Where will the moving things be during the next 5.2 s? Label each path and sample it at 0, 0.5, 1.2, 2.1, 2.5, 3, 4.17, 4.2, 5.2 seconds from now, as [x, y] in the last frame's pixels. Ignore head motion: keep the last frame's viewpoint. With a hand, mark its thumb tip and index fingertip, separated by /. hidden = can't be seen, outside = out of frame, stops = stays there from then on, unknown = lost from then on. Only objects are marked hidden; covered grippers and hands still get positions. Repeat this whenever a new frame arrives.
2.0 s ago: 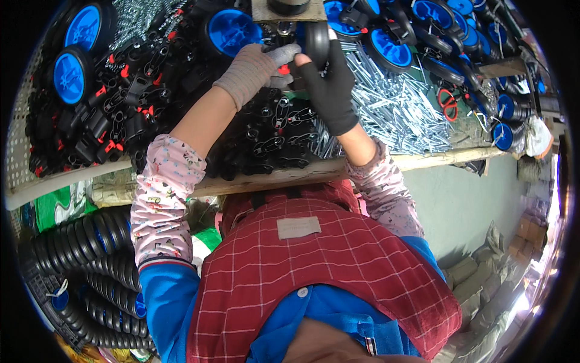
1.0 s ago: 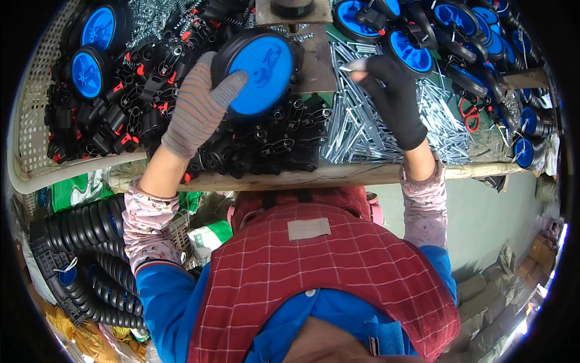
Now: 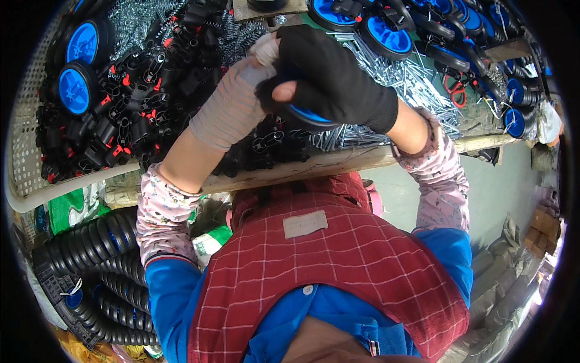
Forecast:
blue wheel with black tire: [304, 93] [380, 53] [332, 36] hidden hidden hidden hidden hidden hidden
blue wheel with black tire: [76, 89] [76, 89] [76, 89] [76, 89] [72, 85] [216, 75] [372, 51] [371, 51] [330, 30]
black bracket with red tab: hidden [304, 105] [274, 52] hidden hidden hidden hidden hidden hidden
black bracket with red tab: hidden hidden hidden hidden hidden hidden [265, 60] [263, 58] [273, 47]
silver axle pin: [352, 57] [363, 58] [303, 33] hidden hidden hidden hidden hidden hidden
silver axle pin: hidden hidden hidden hidden hidden hidden [349, 57] [347, 58] [314, 21]
left hand: [282, 62]/[291, 48] [297, 119]/[291, 91] [286, 42]/[283, 54] [274, 74]/[271, 64] [105, 75]/[78, 82] [175, 83]/[175, 66] [257, 70]/[254, 48] [260, 70]/[255, 50] [301, 58]/[289, 51]
right hand: [279, 96]/[269, 57] [394, 62]/[392, 57] [337, 42]/[341, 33] outside [402, 49]/[394, 43] [343, 55]/[345, 53] [383, 60]/[382, 58] [381, 60]/[380, 60] [341, 41]/[346, 28]

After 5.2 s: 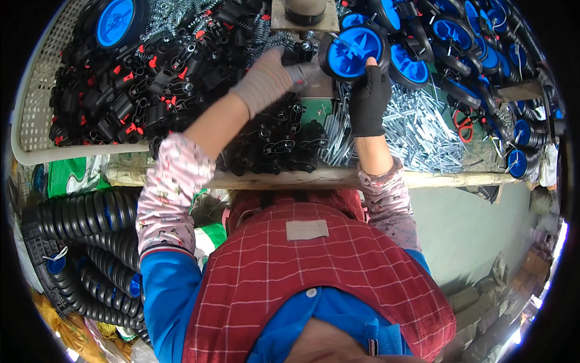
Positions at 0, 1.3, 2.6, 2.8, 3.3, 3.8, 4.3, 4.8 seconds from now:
blue wheel with black tire: [117, 22] [111, 21] [295, 87] [318, 100] [371, 75] [353, 45] [354, 59] [330, 49]
black bracket with red tab: hidden [280, 92] hidden hidden [298, 65] [340, 93] [300, 63] [313, 62]
silver axle pin: hidden hidden hidden [342, 93] [339, 92] [333, 72] [327, 53] [291, 45]
left hand: [324, 74]/[313, 65] [135, 24]/[118, 24] [289, 86]/[295, 73] [300, 76]/[316, 81] [293, 82]/[296, 65] [340, 118]/[331, 84] [312, 57]/[306, 64] [253, 42]/[244, 35]
right hand: [363, 64]/[370, 52] [386, 28]/[383, 24] [312, 150]/[291, 48] [329, 142]/[317, 52] [364, 97]/[377, 72] [370, 56]/[359, 56] [352, 66]/[360, 60] [318, 68]/[347, 44]

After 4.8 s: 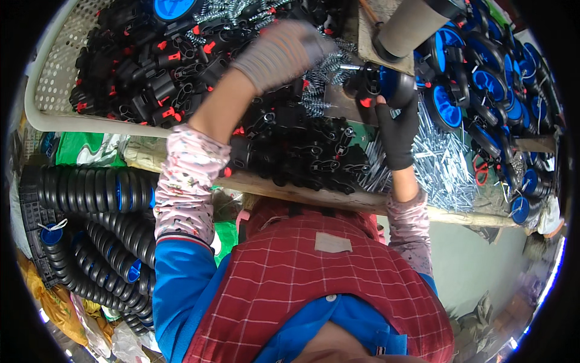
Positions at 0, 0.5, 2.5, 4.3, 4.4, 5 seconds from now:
blue wheel with black tire: [176, 5] outside [427, 112] hidden hidden hidden
blue wheel with black tire: hidden outside outside outside outside [325, 109]
left hand: [320, 55]/[309, 45] outside [334, 127]/[337, 105] [230, 3]/outside outside [300, 92]/[302, 78]
right hand: [374, 97]/[402, 79] [459, 70]/[455, 65] [424, 123]/[431, 115] [459, 60]/[459, 49] [425, 77]/[424, 67] [403, 91]/[403, 77]

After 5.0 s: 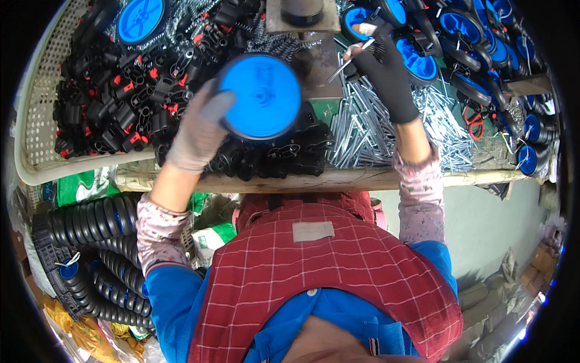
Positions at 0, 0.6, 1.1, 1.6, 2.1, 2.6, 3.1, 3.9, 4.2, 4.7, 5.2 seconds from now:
blue wheel with black tire: [258, 96] [302, 82] [379, 70] [366, 61] [341, 50] [326, 50] hidden hidden hidden hidden hidden
blue wheel with black tire: [141, 18] [141, 18] [141, 18] [141, 18] [141, 18] [141, 18] [142, 13] [297, 93] [286, 97] [387, 70] [364, 56]
black bracket with red tab: hidden hidden [307, 104] [300, 63] [303, 65] [310, 62] hidden hidden hidden hidden hidden
black bracket with red tab: hidden hidden hidden hidden hidden hidden [317, 136] hidden hidden [324, 136] [301, 64]
silver axle pin: [349, 62] [354, 64] [358, 65] [334, 50] [321, 47] [290, 41] hidden hidden hidden hidden hidden
silver axle pin: hidden hidden hidden hidden hidden hidden hidden [318, 87] [341, 80] [371, 72] [336, 46]
left hand: [227, 88]/[236, 72] [290, 75]/[310, 79] [299, 115]/[294, 95] [296, 54]/[295, 57] [298, 54]/[298, 58] [299, 68]/[292, 68] [168, 18]/[149, 13] [271, 83]/[281, 73] [275, 77]/[290, 71] [315, 156]/[310, 128] [310, 56]/[307, 63]
right hand: [352, 53]/[350, 39] [338, 114]/[329, 71] [394, 74]/[389, 71] [365, 65]/[371, 56] [332, 72]/[359, 47] [324, 66]/[348, 41] [403, 12]/[400, 13] [346, 92]/[344, 78] [305, 123]/[284, 76] [403, 78]/[402, 73] [369, 62]/[370, 54]

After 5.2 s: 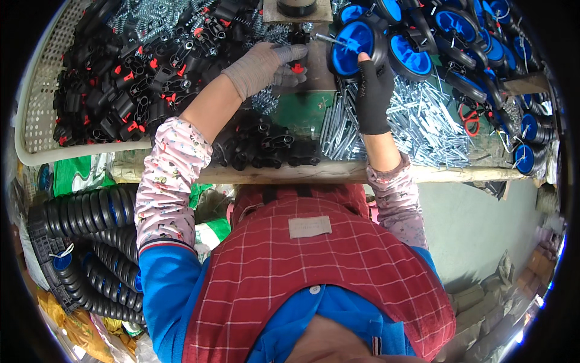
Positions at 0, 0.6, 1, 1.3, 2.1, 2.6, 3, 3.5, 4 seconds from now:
blue wheel with black tire: [358, 48] [323, 40] hidden hidden hidden hidden hidden hidden hidden
blue wheel with black tire: hidden hidden outside outside [103, 85] [287, 88] [290, 83] [354, 81] [362, 62]
black bracket with red tab: hidden hidden hidden hidden hidden hidden hidden [280, 134] [298, 66]
silver axle pin: [332, 40] [287, 42] hidden hidden hidden hidden hidden hidden hidden
silver axle pin: hidden hidden hidden hidden hidden hidden hidden [334, 105] [341, 57]
left hand: [306, 49]/[303, 56] [306, 63]/[297, 67] outside outside [108, 92]/[96, 95] [259, 89]/[268, 78] [269, 78]/[278, 72] [275, 144]/[276, 119] [309, 89]/[304, 71]
right hand: [363, 55]/[365, 48] [325, 56]/[347, 27] outside [393, 16]/[378, 13] [369, 59]/[372, 57] [346, 64]/[354, 59] [307, 101]/[293, 72] [362, 96]/[372, 75] [374, 70]/[376, 60]

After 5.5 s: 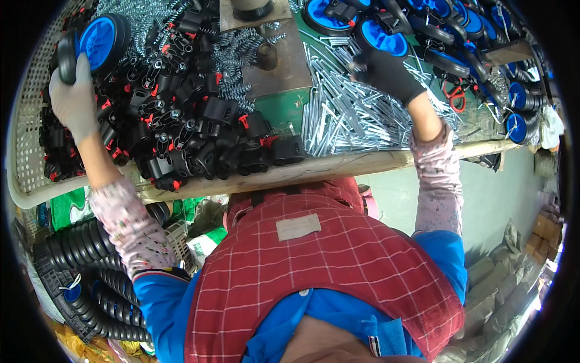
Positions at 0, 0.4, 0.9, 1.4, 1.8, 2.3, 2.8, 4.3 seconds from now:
blue wheel with black tire: [69, 57] [268, 94] [297, 90] [355, 51] [325, 40] [301, 42] hidden hidden
blue wheel with black tire: [98, 43] [98, 43] [98, 43] [98, 43] [98, 43] [98, 43] [96, 41] [337, 59]
black bracket with red tab: [285, 150] [284, 129] [283, 103] [282, 75] [264, 59] [270, 57] hidden hidden
silver axle pin: hidden [301, 82] [330, 65] [351, 54] [295, 38] [252, 41] hidden hidden
left hand: [91, 52]/[76, 58] [234, 84]/[246, 78] [262, 94]/[286, 91] [292, 104]/[283, 76] [271, 53]/[267, 53] [238, 63]/[229, 54] [118, 41]/[103, 40] [279, 115]/[274, 93]
right hand: [354, 65]/[358, 58] [326, 58]/[321, 51] [312, 127]/[297, 83] [365, 65]/[370, 51] [327, 47]/[335, 36] [286, 62]/[310, 26] [376, 10]/outside [358, 69]/[362, 56]

